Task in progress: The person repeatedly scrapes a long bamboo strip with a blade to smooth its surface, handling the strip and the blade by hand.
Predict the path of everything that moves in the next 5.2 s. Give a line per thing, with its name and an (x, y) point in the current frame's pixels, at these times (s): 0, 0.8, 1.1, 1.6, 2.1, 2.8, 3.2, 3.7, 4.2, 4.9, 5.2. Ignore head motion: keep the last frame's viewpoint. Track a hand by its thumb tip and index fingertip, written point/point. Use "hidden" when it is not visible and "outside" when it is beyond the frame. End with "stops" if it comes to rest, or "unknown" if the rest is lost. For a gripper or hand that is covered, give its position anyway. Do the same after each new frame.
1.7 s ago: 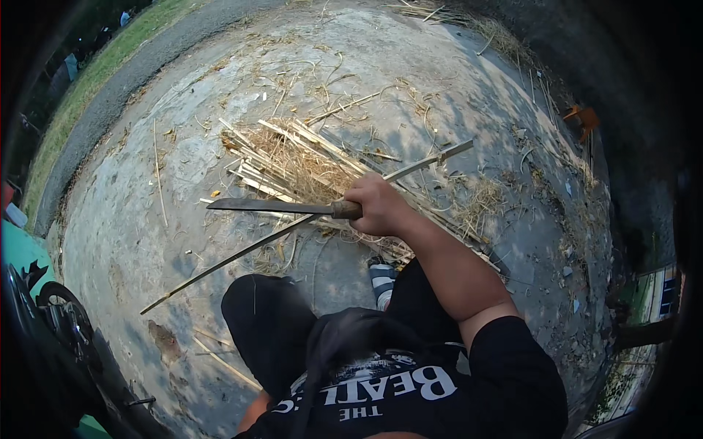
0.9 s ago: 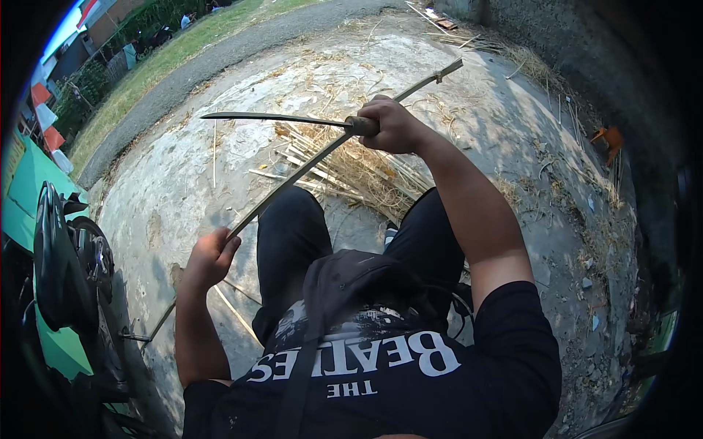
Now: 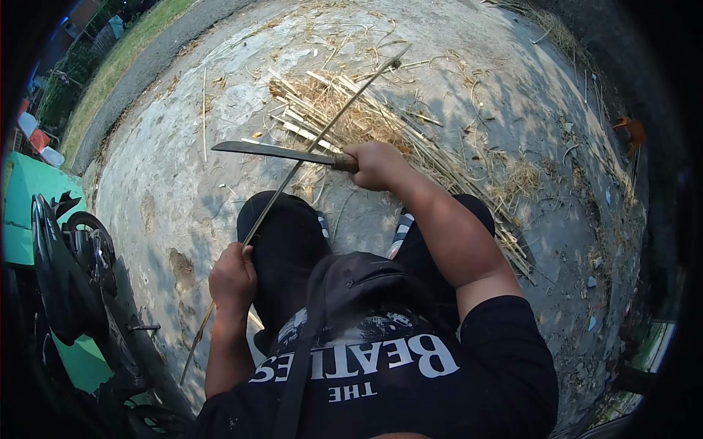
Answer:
machete with wooden handle: (283, 153) (287, 165) (290, 160) (289, 165) (337, 106) (295, 147) (327, 126) (301, 139) (283, 169) (361, 90) (293, 152)
left hand: (247, 247)/(242, 255) (252, 247)/(245, 254) (252, 244)/(247, 253) (257, 237)/(249, 246) (258, 238)/(251, 246) (253, 239)/(247, 249) (252, 235)/(244, 244) stops
right hand: (354, 173)/(354, 166) (361, 181)/(354, 174) (360, 178)/(357, 170) (363, 177)/(358, 168) (391, 151)/(389, 144) (363, 169)/(360, 163) (383, 159)/(381, 152) (366, 168)/(362, 159) (357, 171)/(354, 164) (393, 145)/(393, 140) (365, 169)/(360, 162)

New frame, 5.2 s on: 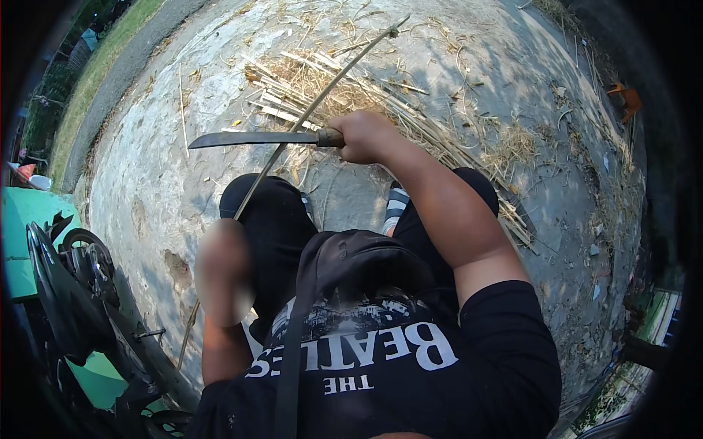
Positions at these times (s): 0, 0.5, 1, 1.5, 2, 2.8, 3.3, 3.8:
machete with wooden handle: (267, 137) (281, 143) (306, 130) (287, 86) (246, 151) (277, 84) (267, 146) (266, 156)
long bamboo strip: (271, 161) (293, 167) (311, 165) (290, 157) (258, 172) (278, 182) (272, 154) (274, 178)
left hand: (235, 226)/(231, 238) (252, 218)/(245, 230) (273, 203)/(263, 213) (247, 205)/(239, 212) (227, 228)/(221, 236) (230, 241)/(219, 232) (235, 226)/(231, 236) (220, 240)/(211, 244)
right hand: (346, 147)/(340, 140) (358, 156)/(354, 147) (367, 157)/(373, 145) (334, 154)/(336, 136) (317, 170)/(319, 154) (313, 160)/(310, 142) (346, 146)/(327, 107) (337, 162)/(318, 135)

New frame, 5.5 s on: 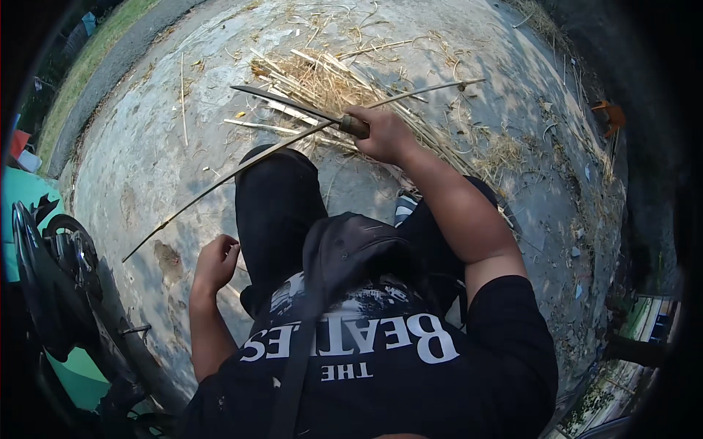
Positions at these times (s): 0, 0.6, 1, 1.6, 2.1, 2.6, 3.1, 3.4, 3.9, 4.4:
machete with wooden handle: (300, 106) (300, 93) (310, 133) (293, 127) (274, 135) (295, 127) (290, 117) (282, 120) (342, 71) (285, 121)
long bamboo strip: (292, 139) (314, 134) (297, 143) (288, 138) (268, 148) (288, 141) (277, 136) (282, 132) (285, 148) (283, 143)
left hand: (239, 248)/(235, 247) (245, 192)/(231, 192) (250, 187)/(238, 204) (247, 184)/(241, 201) (236, 189)/(233, 204) (252, 183)/(247, 198) (236, 192)/(232, 210) (244, 185)/(236, 204) (239, 200)/(230, 221) (239, 199)/(232, 220)
right hand: (358, 136)/(348, 109) (364, 130)/(355, 103) (380, 146)/(370, 126) (362, 157)/(365, 142) (332, 165)/(340, 149) (364, 156)/(371, 140) (361, 139)/(357, 126) (359, 136)/(356, 129) (381, 123)/(379, 115) (354, 148)/(350, 142)

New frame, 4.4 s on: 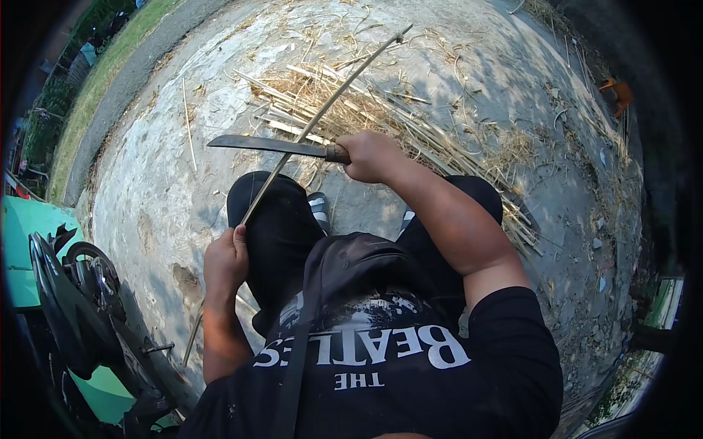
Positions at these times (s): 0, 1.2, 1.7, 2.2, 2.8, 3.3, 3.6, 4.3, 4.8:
machete with wooden handle: (278, 145) (286, 143) (301, 114) (271, 166) (286, 151) (332, 94) (282, 145) (280, 151) (277, 153)
right hand: (351, 164)/(346, 158) (356, 165)/(348, 157) (365, 148)/(363, 140) (348, 168)/(340, 159) (357, 167)/(351, 161) (381, 136)/(376, 128) (361, 158)/(354, 151) (351, 168)/(344, 161) (356, 159)/(349, 150)

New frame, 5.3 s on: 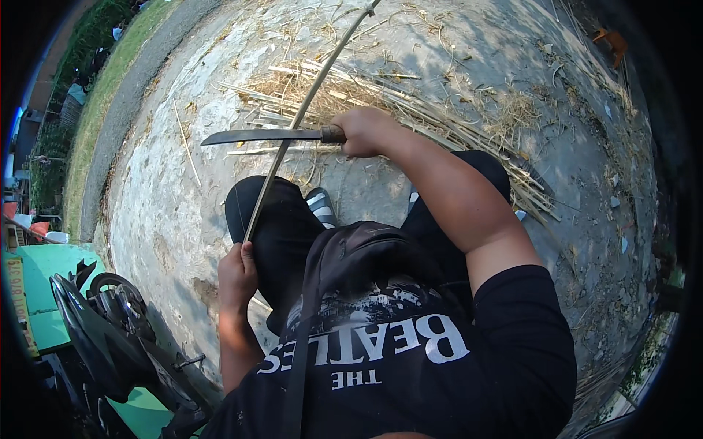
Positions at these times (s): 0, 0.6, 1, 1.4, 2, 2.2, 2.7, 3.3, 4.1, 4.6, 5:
machete with wooden handle: (272, 134) (268, 155) (268, 158) (276, 165) (270, 162) (291, 115) (303, 106) (305, 103) (286, 103) (293, 106) (278, 154)
long bamboo strip: (275, 167) (275, 173) (272, 171) (269, 189) (275, 185) (276, 181) (280, 185) (289, 184) (282, 176) stops
left hand: (248, 241)/(247, 259) (246, 238)/(246, 257) (246, 239)/(247, 257) (246, 254)/(237, 268) (258, 250)/(249, 265) stops
right hand: (350, 143)/(343, 136) (342, 158)/(334, 153) (344, 157)/(337, 152) (349, 156)/(340, 152) (347, 157)/(339, 151) (361, 134)/(353, 126) (363, 135)/(356, 128) (365, 131)/(360, 125) (354, 139)/(349, 131) (358, 136)/(353, 129) (353, 157)/(347, 152)

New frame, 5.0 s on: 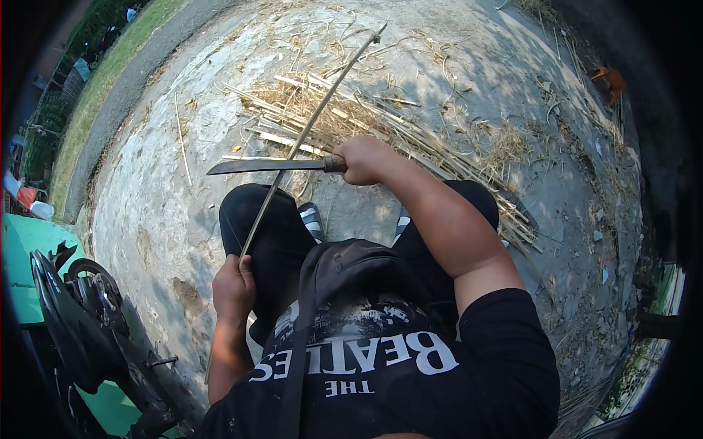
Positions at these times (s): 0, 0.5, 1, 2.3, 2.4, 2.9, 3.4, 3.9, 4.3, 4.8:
machete with wooden handle: (277, 165) (302, 122) (276, 151) (268, 173) (277, 162) (271, 164) (265, 172) (288, 131) (271, 159) (293, 125)
right hand: (350, 175)/(344, 170) (360, 154)/(355, 148) (344, 171)/(339, 165) (347, 175)/(339, 170) (349, 175)/(341, 171) (344, 177)/(336, 172) (346, 174)/(339, 168) (351, 157)/(345, 149) (345, 172)/(338, 166) (354, 159)/(347, 153)

